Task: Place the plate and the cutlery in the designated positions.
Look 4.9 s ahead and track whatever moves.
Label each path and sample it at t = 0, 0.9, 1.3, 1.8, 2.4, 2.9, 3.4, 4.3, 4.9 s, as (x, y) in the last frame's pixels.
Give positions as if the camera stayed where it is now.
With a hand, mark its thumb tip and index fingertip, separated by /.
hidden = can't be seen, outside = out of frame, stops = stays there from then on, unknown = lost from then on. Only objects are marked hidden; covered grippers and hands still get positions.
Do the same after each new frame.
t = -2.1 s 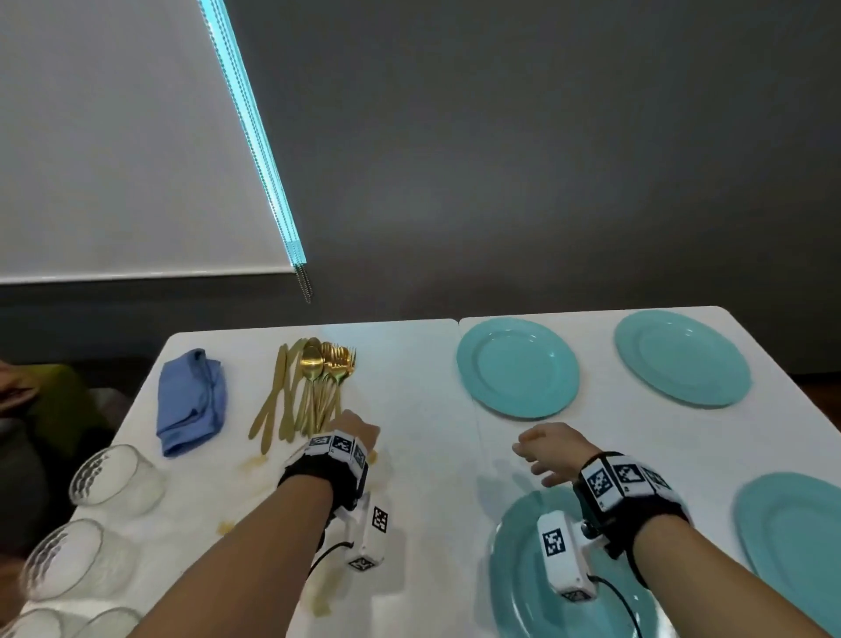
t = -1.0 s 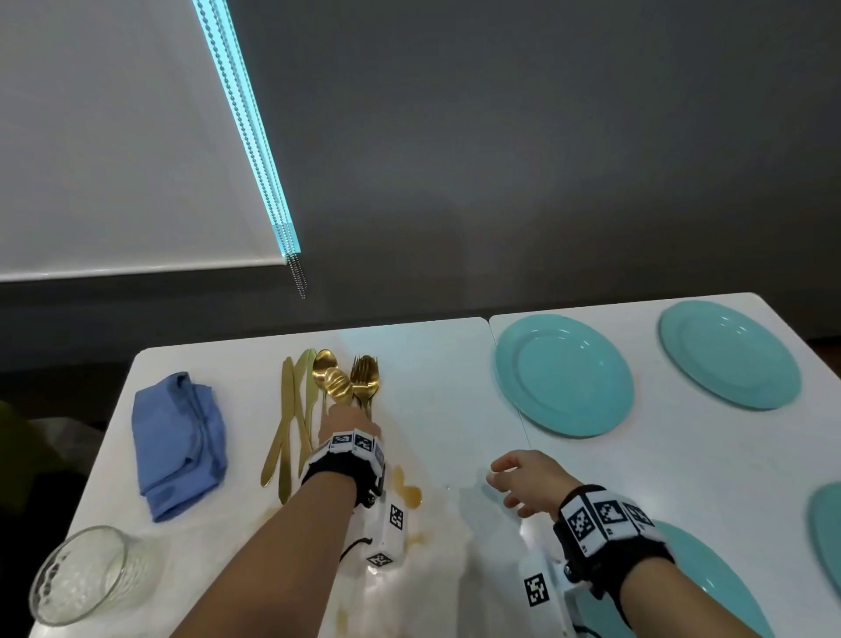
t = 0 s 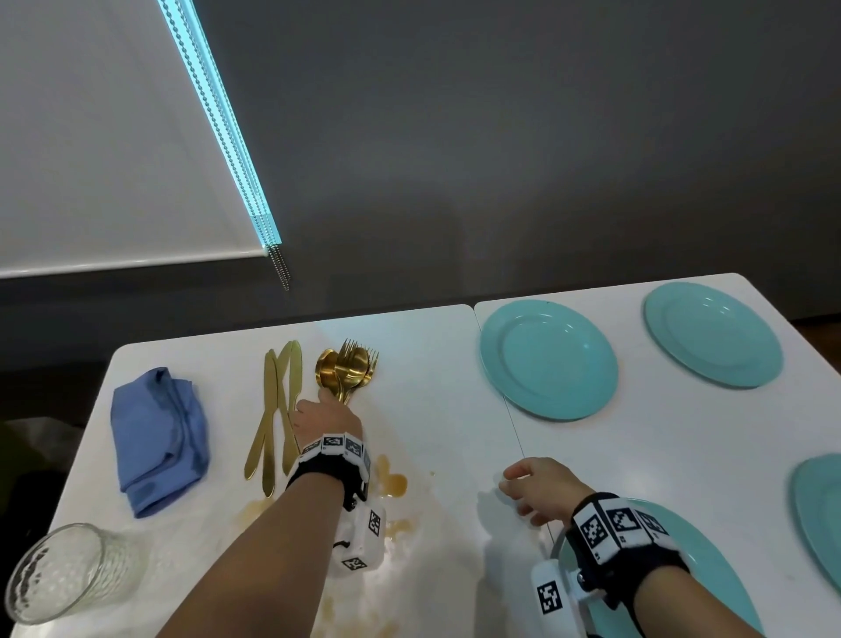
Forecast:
bunch of gold forks and spoons: (342, 387) (386, 394) (495, 439) (643, 515) (522, 550) (443, 623) (425, 636) (567, 623) (702, 514)
gold fork: hidden hidden hidden (695, 482) (656, 624) outside (544, 629) outside outside
left hand: (336, 406)/(325, 404) (389, 400)/(390, 406) (499, 448)/(502, 444) (633, 506)/(645, 520) (521, 543)/(527, 549) (448, 604)/(456, 619) (434, 617)/(437, 626) (571, 618)/(571, 602) (689, 503)/(709, 510)
right hand: (501, 481)/(503, 476) (488, 474)/(489, 470) (512, 433)/(513, 448) (665, 476)/(663, 490) (635, 595)/(652, 626) outside (561, 637)/(557, 634) (574, 598)/(573, 601) (691, 489)/(686, 493)

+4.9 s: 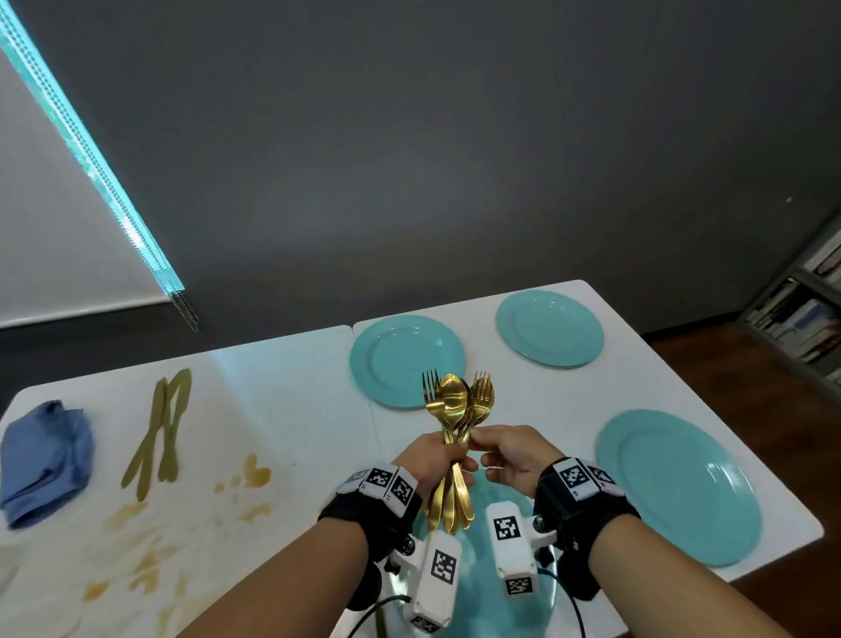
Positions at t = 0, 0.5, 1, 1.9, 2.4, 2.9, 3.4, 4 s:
bunch of gold forks and spoons: (453, 445) (495, 420) (500, 415) (461, 448) (445, 454) (453, 451) (481, 463) (534, 432)
gold spoon: hidden hidden (535, 391) (553, 518) (554, 524) (576, 569) stops
left hand: (462, 445)/(474, 447) (505, 421)/(513, 424) (508, 411)/(519, 418) (468, 443)/(475, 447) (452, 452)/(459, 458) (463, 451)/(469, 461) (490, 467)/(497, 478) (547, 425)/(552, 438)
right hand: (470, 435)/(464, 439) (503, 408)/(497, 413) (529, 389)/(528, 394) (551, 513)/(556, 519) (551, 513)/(564, 519) (477, 443)/(473, 442) (481, 449)/(496, 466) (557, 404)/(560, 417)

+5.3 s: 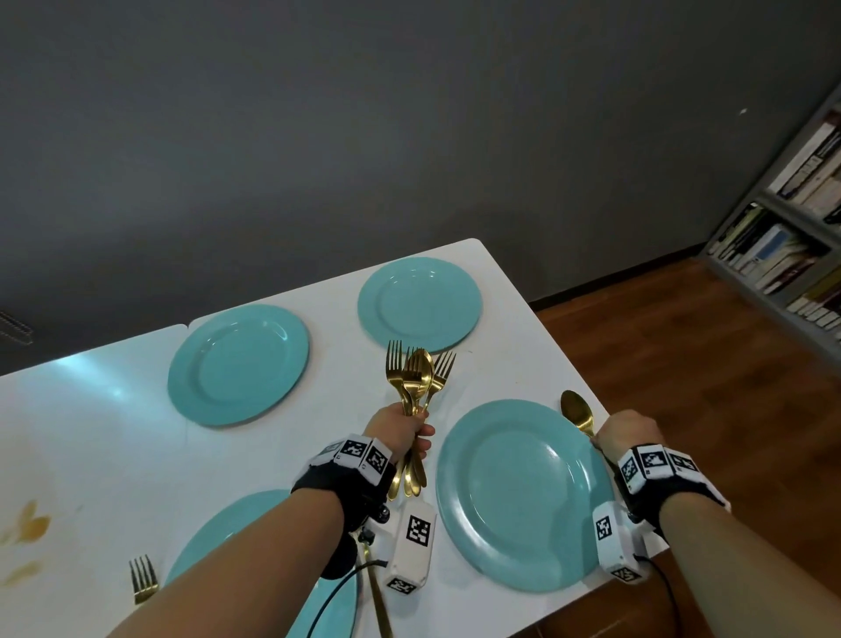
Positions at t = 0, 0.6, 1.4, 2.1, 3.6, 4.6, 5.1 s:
bunch of gold forks and spoons: (413, 414) (406, 425) (359, 478) (243, 504) (259, 502) (265, 447) (302, 339)
gold spoon: (594, 438) (588, 428) (623, 428) stops
gold fork: hidden hidden (437, 443) (445, 496) (450, 498) (438, 496) (433, 495)
left hand: (420, 413)/(427, 417) (413, 423)/(422, 427) (377, 482)/(379, 494) (260, 502)/(262, 513) (273, 500)/(280, 505) (280, 453)/(285, 475) (310, 341)/(316, 349)
right hand: (601, 437)/(613, 449) (598, 430)/(605, 443) (426, 445)/(414, 466) (420, 524)/(433, 526) (438, 512)/(440, 509) (291, 466)/(288, 472) (440, 326)/(433, 330)

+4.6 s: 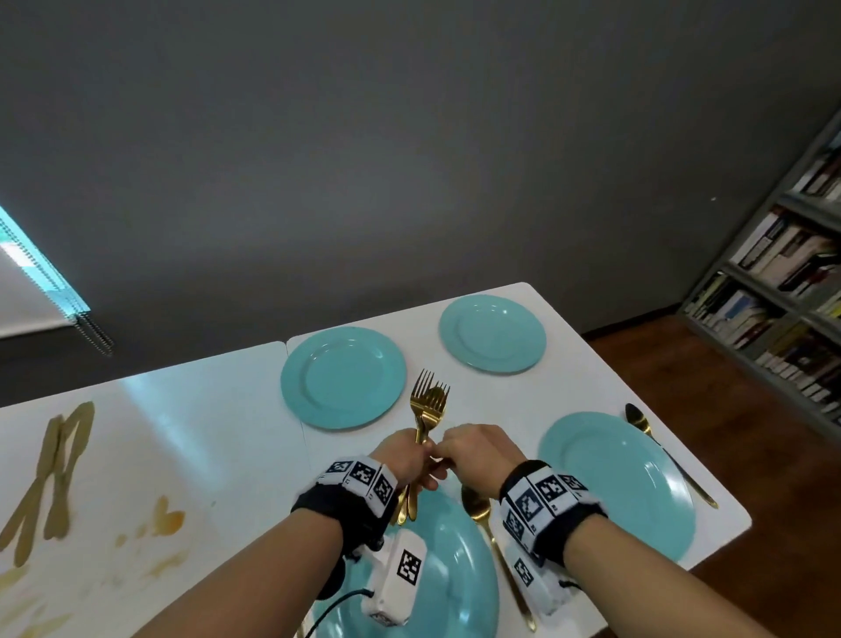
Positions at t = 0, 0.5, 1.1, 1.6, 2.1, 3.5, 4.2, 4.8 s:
bunch of gold forks and spoons: (420, 437) (418, 353) (433, 329) (434, 328) (428, 330) (394, 322) (376, 332) (375, 332)
gold spoon: hidden (511, 349) (552, 323) (539, 316) stops
gold fork: hidden hidden hidden hidden hidden (453, 355) (428, 344) (429, 324)
left hand: (432, 443)/(442, 460) (424, 355)/(430, 362) (437, 327)/(437, 337) (438, 329)/(438, 342) (424, 338)/(433, 341) (394, 346)/(391, 339) (376, 349)/(379, 344) (375, 347)/(378, 345)
right hand: (449, 451)/(439, 459) (528, 348)/(518, 353) (562, 337)/(570, 339) (546, 326)/(556, 328) (537, 324)/(552, 326) (467, 349)/(464, 353) (437, 350)/(440, 353) (442, 331)/(438, 338)

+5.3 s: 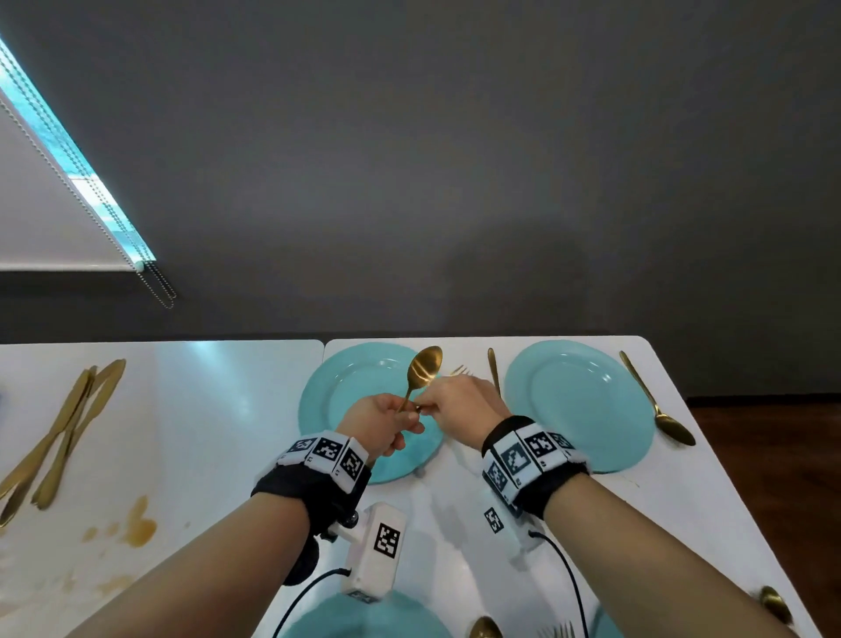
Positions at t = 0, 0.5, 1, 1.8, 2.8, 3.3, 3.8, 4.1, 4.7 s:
gold fork: (440, 389) (359, 456) (290, 437) (296, 388) (292, 364) (296, 388) stops
gold spoon: (410, 389) (284, 426) (161, 400) (162, 392) (168, 394) (258, 431) (462, 413) (464, 409) (450, 393)
left hand: (413, 410)/(418, 409) (285, 424)/(293, 440) (157, 409)/(175, 399) (155, 400)/(170, 390) (162, 408)/(179, 398) (263, 440)/(270, 393) (338, 388)/(323, 360) (335, 388)/(324, 368) (329, 387)/(321, 368)
right hand: (427, 400)/(413, 403) (366, 468)/(357, 469) (276, 436)/(285, 442) (279, 401)/(282, 404) (261, 378)/(261, 381) (276, 430)/(267, 433) (465, 414)/(469, 420) (466, 409)/(477, 413) (453, 381)/(463, 397)

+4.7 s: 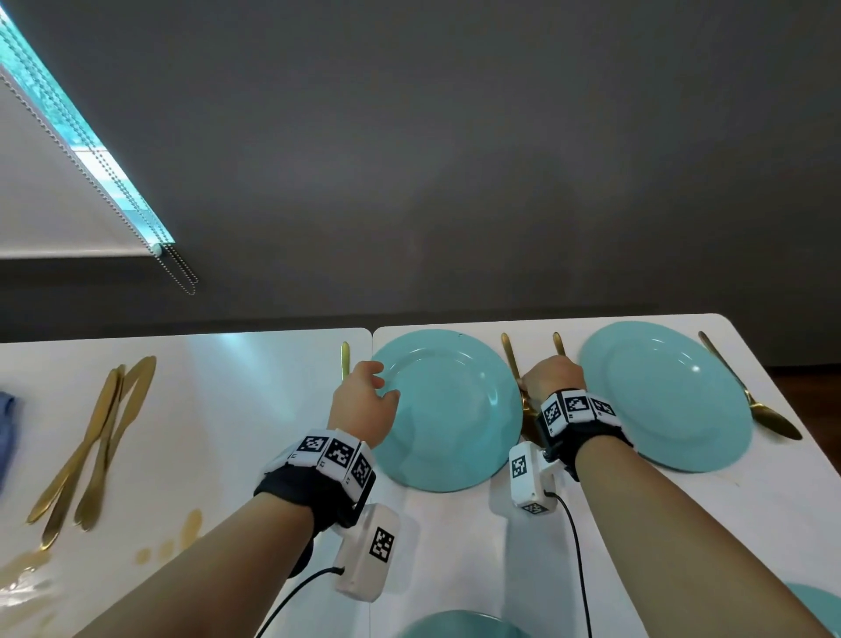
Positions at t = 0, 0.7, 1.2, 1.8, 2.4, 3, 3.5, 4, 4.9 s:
bunch of gold knives: (96, 447) (96, 447) (102, 425) (115, 424) (157, 463) (350, 588) outside (565, 604) (572, 605)
gold knife: hidden hidden hidden hidden hidden (375, 600) outside outside outside
left hand: (391, 385)/(377, 363) (211, 429)/(195, 414) (83, 449)/(96, 448) (85, 466)/(111, 460) (152, 472)/(127, 499) (344, 618)/(359, 625) outside (573, 632)/outside (590, 624)/(592, 621)
right hand: (520, 372)/(535, 390) (461, 364)/(484, 376) (275, 442)/(308, 441) (239, 472)/(271, 475) (248, 520)/(272, 524) (343, 630)/(333, 636) outside outside outside

